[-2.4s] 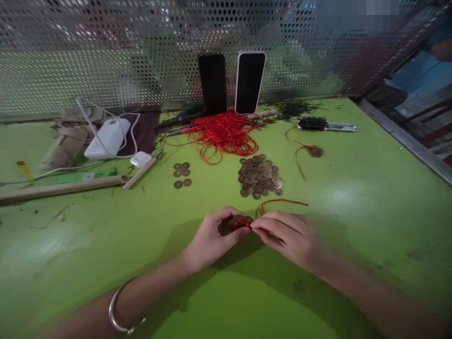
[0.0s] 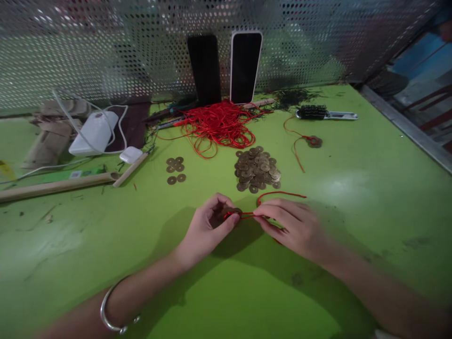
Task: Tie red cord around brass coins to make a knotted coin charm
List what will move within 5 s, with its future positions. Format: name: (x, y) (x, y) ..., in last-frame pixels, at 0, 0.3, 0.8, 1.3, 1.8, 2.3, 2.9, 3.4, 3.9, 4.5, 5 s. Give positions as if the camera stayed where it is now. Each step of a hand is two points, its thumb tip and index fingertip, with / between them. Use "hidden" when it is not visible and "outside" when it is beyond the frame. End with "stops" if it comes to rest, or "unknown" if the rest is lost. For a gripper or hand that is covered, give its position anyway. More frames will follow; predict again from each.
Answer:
brass coin charm with red cord: (232, 216) (230, 214) (229, 214) (229, 214) (228, 218) (173, 234) (178, 227) (178, 226) (178, 227) (183, 233) (180, 235)
wooden-handled craft knife: (131, 169) (131, 169) (131, 169) (131, 169) (131, 169) (131, 169) (131, 169) (131, 169) (131, 169) (131, 169) (203, 165)
left hand: (241, 216)/(233, 212) (238, 212)/(230, 210) (237, 212)/(230, 209) (234, 210)/(228, 208) (234, 216)/(232, 209) (185, 234)/(186, 227) (173, 246)/(194, 233) (171, 251)/(192, 237) (182, 237)/(189, 231) (183, 241)/(189, 238) (183, 242)/(189, 240)
right hand: (260, 216)/(257, 214) (272, 204)/(269, 203) (304, 193)/(304, 190) (355, 173)/(359, 173) (343, 184)/(345, 181) (310, 198)/(302, 198) (315, 203)/(300, 202) (330, 204)/(309, 201) (338, 205)/(310, 203) (211, 185)/(204, 193) unknown

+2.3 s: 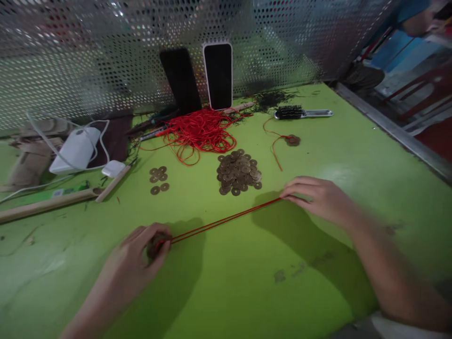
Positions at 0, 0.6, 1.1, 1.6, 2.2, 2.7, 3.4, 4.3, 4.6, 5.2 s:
brass coin charm with red cord: (159, 245) (163, 237) (163, 237) (163, 238) (173, 242) (168, 244) (157, 250) (163, 244) stops
wooden-handled craft knife: (114, 184) (114, 184) (114, 184) (114, 184) (114, 184) (184, 174) (321, 155) (324, 190) stops
left hand: (171, 244)/(172, 237) (157, 257)/(177, 242) (156, 262)/(176, 246) (168, 247)/(174, 241) (168, 251)/(175, 247) (168, 252)/(175, 250) (261, 226)/(259, 218) (282, 202)/(277, 202) stops
right hand: (289, 196)/(283, 197) (295, 201)/(282, 201) (308, 200)/(288, 199) (315, 202)/(290, 202) (188, 194)/(182, 202) unknown

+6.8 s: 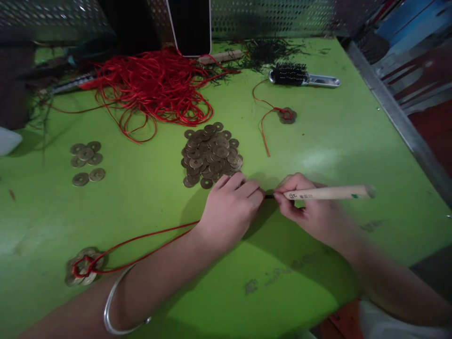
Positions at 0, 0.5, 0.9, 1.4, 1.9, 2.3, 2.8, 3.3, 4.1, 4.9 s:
wooden-handled craft knife: (320, 194) (321, 200) (319, 204) (314, 197) (322, 190) (322, 186) (321, 186) (319, 189) (317, 186) (325, 183)

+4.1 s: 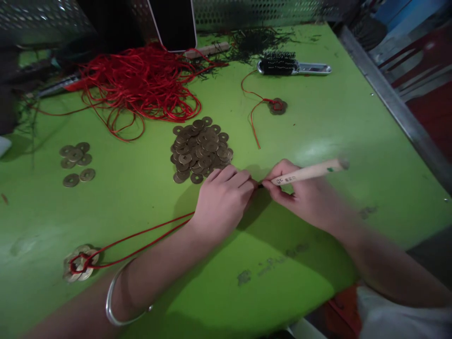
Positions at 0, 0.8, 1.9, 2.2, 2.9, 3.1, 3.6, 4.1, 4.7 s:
wooden-handled craft knife: (304, 174) (311, 172) (334, 172) (325, 175) (319, 181) (319, 179) (314, 175) (315, 178) (333, 178)

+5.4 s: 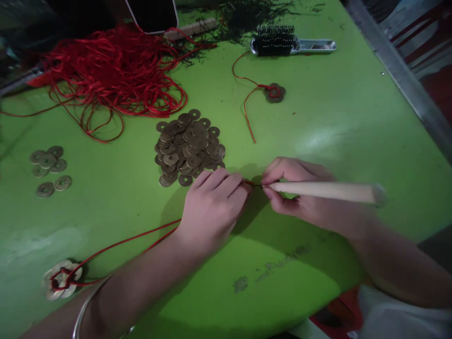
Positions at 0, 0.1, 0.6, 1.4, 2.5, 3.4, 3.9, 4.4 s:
brass coin charm with red cord: (63, 280) (63, 280) (63, 280) (58, 295) (94, 262) (97, 281) stops
wooden-handled craft knife: (321, 190) (323, 191) (295, 171) (294, 147) stops
left hand: (243, 191)/(247, 193) (243, 192)/(246, 194) (240, 184)/(241, 180) (72, 234)/(84, 218) (77, 282)/(102, 269) outside outside outside
right hand: (266, 191)/(268, 190) (268, 186)/(270, 186) (288, 159)/(277, 153) (259, 188)/(253, 184) (258, 184)/(250, 182) unknown

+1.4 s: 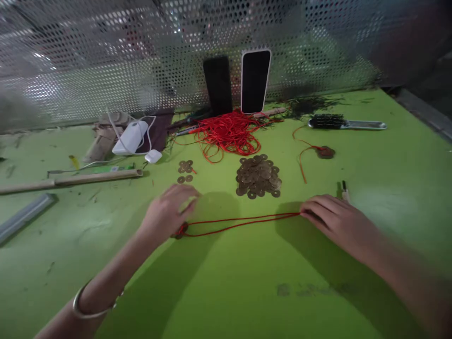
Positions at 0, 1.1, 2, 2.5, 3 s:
brass coin charm with red cord: (179, 229) (187, 224) (187, 236) stops
small green blade box: hidden hidden (121, 170) (110, 178) (121, 179)
long bamboo stick: (65, 181) (65, 181) (65, 181) (65, 181) (32, 175)
left hand: (195, 200)/(199, 194) (186, 227)/(195, 227) (111, 163)/(114, 161) (112, 171)/(112, 173) (109, 183)/(117, 174)

